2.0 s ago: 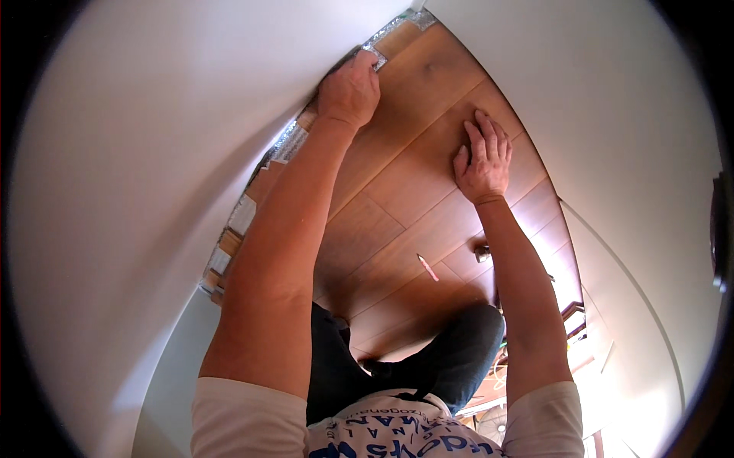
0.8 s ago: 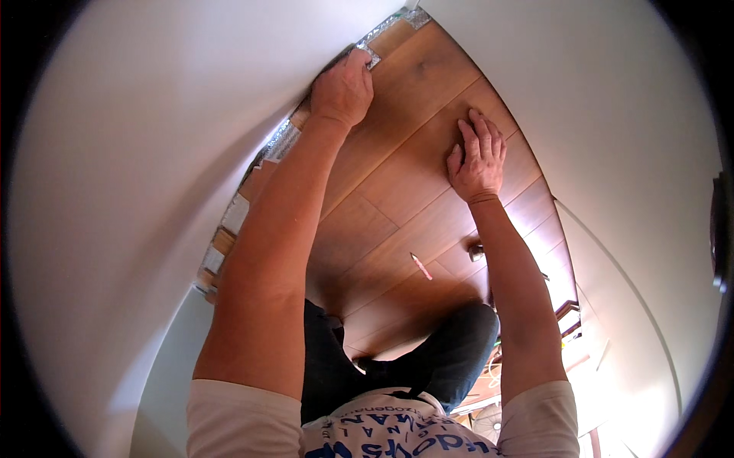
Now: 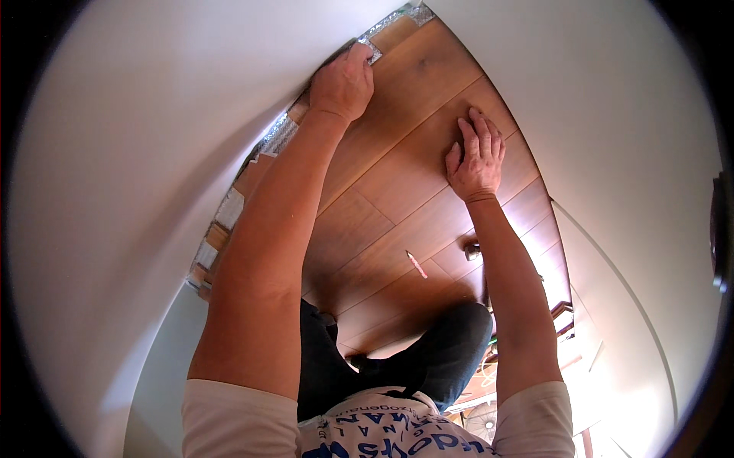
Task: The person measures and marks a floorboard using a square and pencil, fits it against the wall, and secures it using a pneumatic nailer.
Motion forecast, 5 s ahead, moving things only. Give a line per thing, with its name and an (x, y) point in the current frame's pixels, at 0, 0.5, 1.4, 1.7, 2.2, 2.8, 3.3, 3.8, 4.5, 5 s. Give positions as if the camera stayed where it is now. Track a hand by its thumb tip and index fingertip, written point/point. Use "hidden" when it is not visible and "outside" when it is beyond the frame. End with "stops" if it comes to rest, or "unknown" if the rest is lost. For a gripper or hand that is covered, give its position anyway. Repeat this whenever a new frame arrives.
left hand: (365, 60)/(366, 55) (365, 60)/(366, 55) (366, 61)/(367, 56) (364, 61)/(365, 56) (351, 52)/(355, 45) (369, 58)/(372, 50) (417, 86)/(422, 86) (410, 97)/(414, 98) (381, 102)/(389, 101) (352, 93)/(353, 87)

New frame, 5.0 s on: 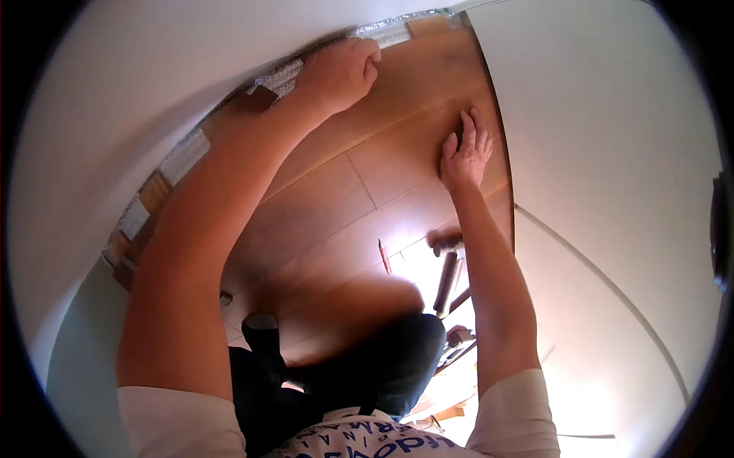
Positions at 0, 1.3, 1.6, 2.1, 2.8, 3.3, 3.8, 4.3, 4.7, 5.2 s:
grey pneumatic nailer: (459, 335) (459, 335) (455, 335) (449, 335) (510, 327) (529, 50) (509, 44) stops
left hand: (367, 61)/(369, 57) (403, 91)/(408, 85) (406, 39)/(413, 32) unknown
right hand: (453, 135)/(462, 112) (442, 69)/(450, 38) (424, 140)/(425, 112) (443, 354)/(455, 346) (503, 345)/(509, 330) (532, 77)/(520, 58) (503, 61)/(497, 49) stops

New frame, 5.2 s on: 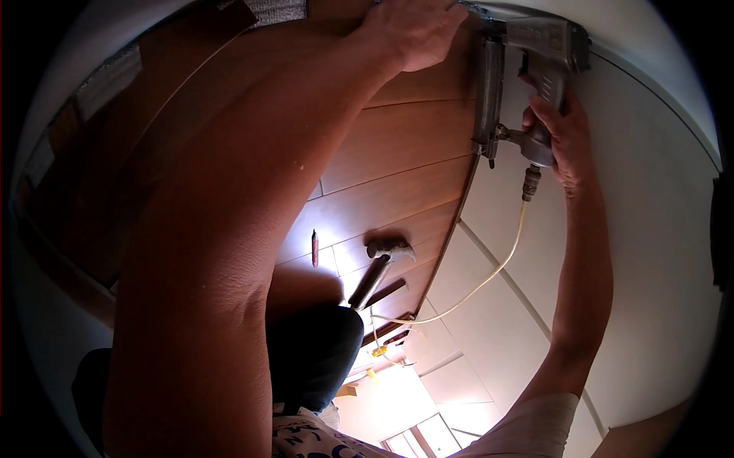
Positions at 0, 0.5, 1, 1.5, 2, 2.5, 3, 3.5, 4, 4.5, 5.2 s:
grey pneumatic nailer: (534, 80) (535, 80) (535, 82) (535, 81) (534, 81) (533, 78) (541, 83) (550, 106) (452, 162) (438, 158) (434, 165)
left hand: (444, 26)/(452, 11) (443, 26)/(450, 12) (447, 30)/(455, 14) (438, 25)/(447, 5) (444, 26)/(453, 8) (442, 24)/(451, 6) (444, 26)/(450, 8) (442, 32)/(449, 10) (433, 32)/(451, 22) (428, 28)/(450, 21) (443, 41)/(456, 30)
right hand: (531, 96)/(527, 78) (530, 96)/(526, 77) (531, 98)/(526, 82) (526, 92)/(521, 81) (531, 95)/(526, 79) (530, 95)/(525, 78) (538, 98)/(536, 89) (534, 121)/(538, 106) (431, 193)/(458, 164) (399, 184)/(430, 158) (355, 178)/(397, 165)

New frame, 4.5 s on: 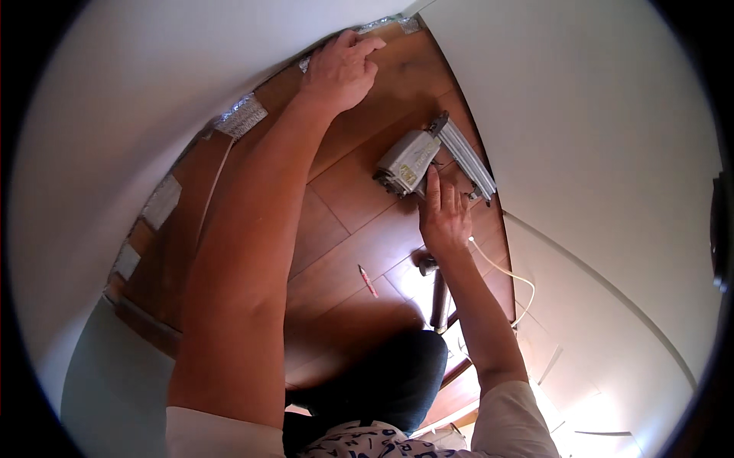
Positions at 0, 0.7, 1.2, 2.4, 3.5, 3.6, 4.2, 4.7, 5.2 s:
left hand: (365, 60)/(379, 41) (388, 60)/(395, 43) (385, 60)/(392, 44) (369, 54)/(351, 64) (359, 73)/(368, 65) (357, 74)/(365, 65) (369, 82)/(377, 78) (392, 52)/(404, 27) (383, 45)/(393, 34)
right hand: (424, 201)/(435, 166) (380, 210)/(406, 185) (382, 212)/(409, 186) (378, 213)/(406, 185) (386, 207)/(411, 178) (387, 208)/(413, 178) (392, 209)/(418, 181) (388, 212)/(413, 184) (386, 213)/(410, 185)

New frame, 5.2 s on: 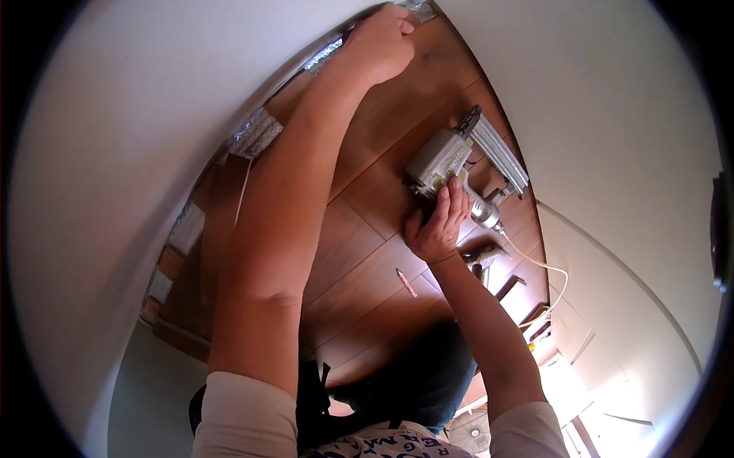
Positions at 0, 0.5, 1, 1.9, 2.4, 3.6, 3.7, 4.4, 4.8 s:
grey pneumatic nailer: (466, 167) (466, 167) (466, 167) (467, 177) (462, 209) (513, 309) (515, 312) (510, 325) (510, 325)
narrow brown floorboard strip: (219, 218) (219, 218) (219, 218) (219, 218) (219, 218) (160, 248) (159, 233) (243, 104) (331, 56)
left hand: (396, 36)/(404, 22) (386, 51)/(388, 25) (382, 60)/(378, 43) (374, 234)/(382, 238) (356, 218)/(362, 218) (198, 296)/(179, 274) (205, 276)/(180, 254) (242, 166)/(212, 132) (311, 106)/(296, 68)
right hand: (419, 212)/(442, 185) (417, 211)/(440, 185) (418, 212)/(441, 185) (412, 202)/(433, 171) (459, 236)/(462, 217) (498, 318)/(510, 313) (501, 320)/(514, 314) (393, 272)/(399, 250) (440, 190)/(438, 171)

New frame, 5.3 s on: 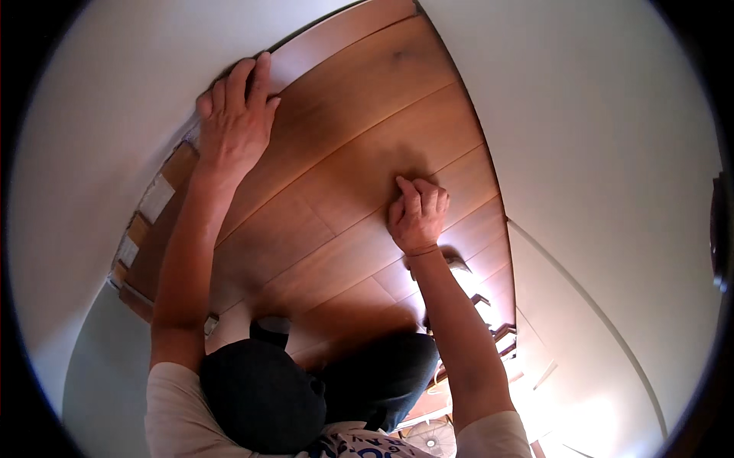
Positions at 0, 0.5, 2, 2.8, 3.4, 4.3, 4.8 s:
narrow brown floorboard strip: (325, 41) (331, 37) (308, 50) (308, 51) (305, 50) (313, 45) (311, 46)
left hand: (271, 100)/(267, 57) (272, 98)/(276, 56) (241, 104)/(231, 113) (250, 105)/(236, 110) (254, 109)/(233, 121) (255, 108)/(233, 117) (249, 109)/(234, 113)
right hand: (402, 199)/(399, 178) (407, 199)/(402, 178) (406, 200)/(402, 179) (410, 197)/(406, 178) (415, 81)/(407, 60) (341, 70)/(350, 41) (349, 72)/(347, 44)

